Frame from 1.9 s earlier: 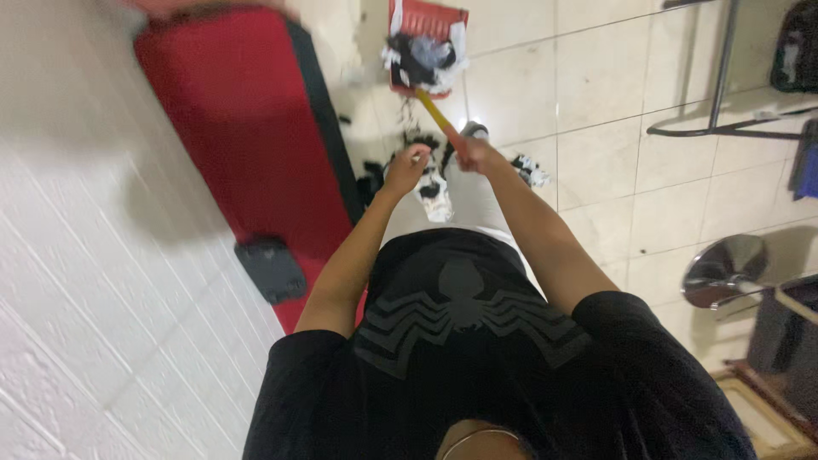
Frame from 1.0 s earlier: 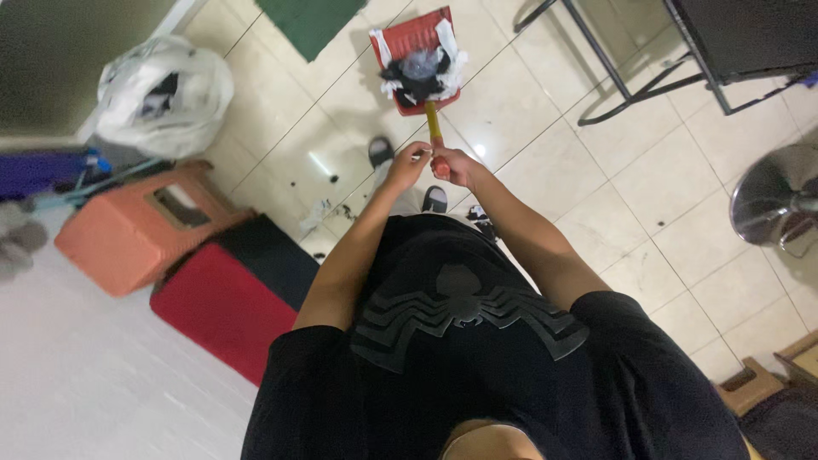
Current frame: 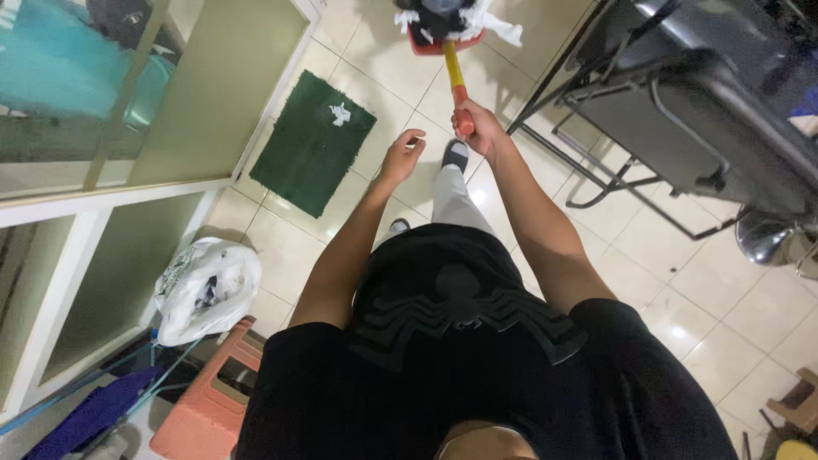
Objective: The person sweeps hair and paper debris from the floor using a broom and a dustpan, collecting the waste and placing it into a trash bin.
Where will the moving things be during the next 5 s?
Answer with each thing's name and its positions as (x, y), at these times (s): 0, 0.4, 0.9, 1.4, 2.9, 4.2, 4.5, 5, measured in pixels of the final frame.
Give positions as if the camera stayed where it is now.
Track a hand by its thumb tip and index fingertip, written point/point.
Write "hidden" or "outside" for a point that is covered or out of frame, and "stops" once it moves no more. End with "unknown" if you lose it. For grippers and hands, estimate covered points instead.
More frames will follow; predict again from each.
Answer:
red dustpan with long yellow handle: (446, 36) outside outside outside outside outside outside outside
clump of hair and paper scraps: (444, 15) outside outside outside outside outside stops
left hand: (421, 144)/(422, 137) (442, 62)/(443, 56) outside outside outside outside outside outside
right hand: (459, 109)/(456, 110) (483, 8)/(481, 13) outside outside outside outside outside outside

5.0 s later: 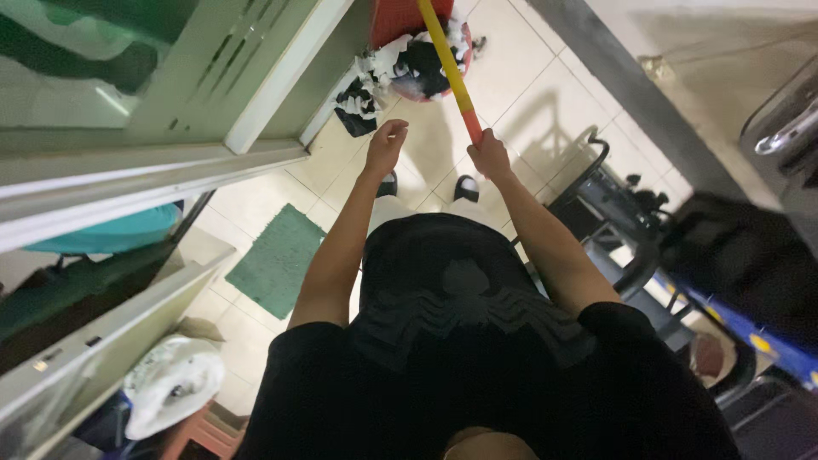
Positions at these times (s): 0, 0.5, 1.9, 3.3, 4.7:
red dustpan with long yellow handle: (415, 18) (411, 26) (420, 25) (434, 42) (464, 57)
left hand: (404, 130)/(405, 125) (425, 145)/(425, 139) (421, 151)/(423, 146) (433, 158)/(433, 152) (421, 183)/(421, 177)
right hand: (471, 149)/(482, 145) (483, 157)/(494, 149) (490, 166)/(501, 159) (478, 156)/(489, 151) (480, 154)/(483, 155)

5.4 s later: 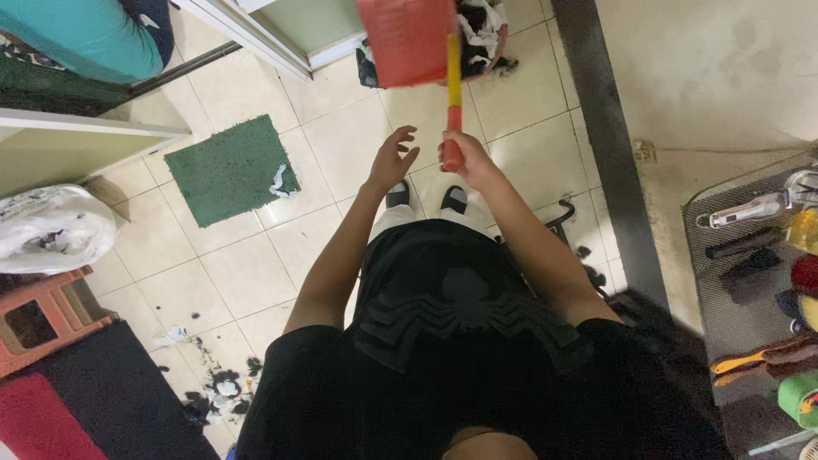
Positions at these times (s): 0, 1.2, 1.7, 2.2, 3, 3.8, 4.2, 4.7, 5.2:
red dustpan with long yellow handle: (412, 41) (403, 131) (389, 134) (390, 125) (452, 125) (491, 122) (503, 118) (514, 123) (512, 117)
left hand: (417, 147)/(414, 129) (410, 135)/(403, 124) (392, 135)/(383, 123) (402, 128)/(392, 115) (463, 136)/(457, 119) (500, 126)/(501, 109) (513, 110)/(517, 97) (528, 118)/(531, 102) (522, 126)/(528, 109)
right hand: (450, 131)/(445, 139) (463, 113)/(456, 128) (416, 114)/(419, 127) (434, 119)/(432, 130) (497, 143)/(488, 151) (534, 139)/(524, 146) (531, 138)/(520, 141) (538, 151)/(527, 152) (539, 165)/(528, 167)

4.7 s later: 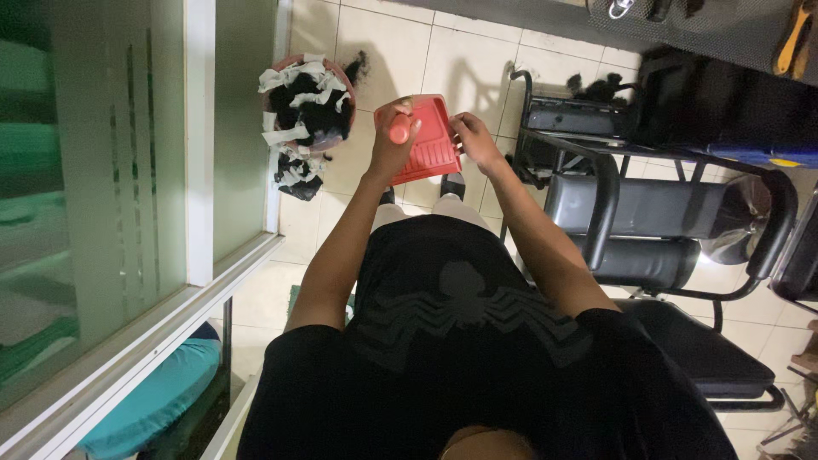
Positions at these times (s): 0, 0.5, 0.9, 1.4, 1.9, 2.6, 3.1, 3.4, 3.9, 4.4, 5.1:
red dustpan with long yellow handle: (417, 138) (410, 137) (441, 160) (500, 281) (513, 419) outside outside outside outside outside outside
left hand: (419, 124)/(408, 114) (423, 132)/(411, 120) (461, 166)/(452, 151) (510, 305)/(511, 289) (514, 427)/(523, 415) outside outside outside outside outside outside
right hand: (453, 119)/(448, 126) (466, 125)/(462, 132) (495, 173)/(489, 176) (552, 299)/(546, 295) (542, 449)/(538, 440) outside outside outside outside outside outside

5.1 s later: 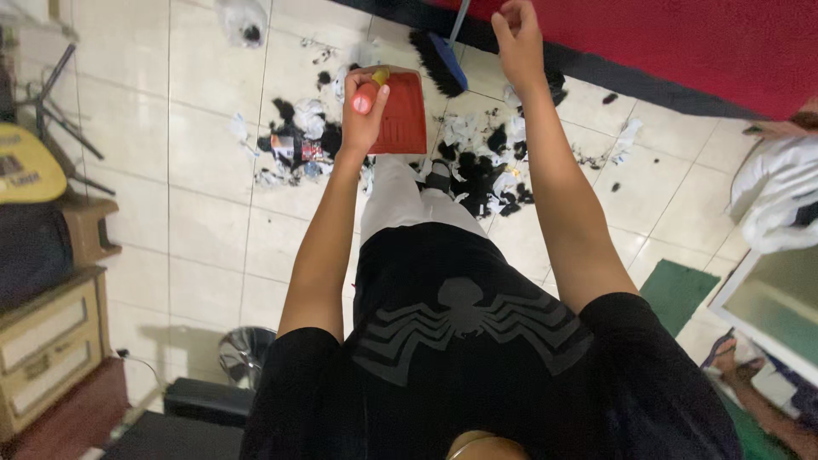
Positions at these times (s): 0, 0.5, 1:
red dustpan with long yellow handle: (387, 111) (373, 34) (382, 19)
blue broom: (444, 57) (475, 94) (511, 137)
left hand: (386, 89)/(372, 81) (391, 28)/(378, 20) (410, 21)/(401, 10)

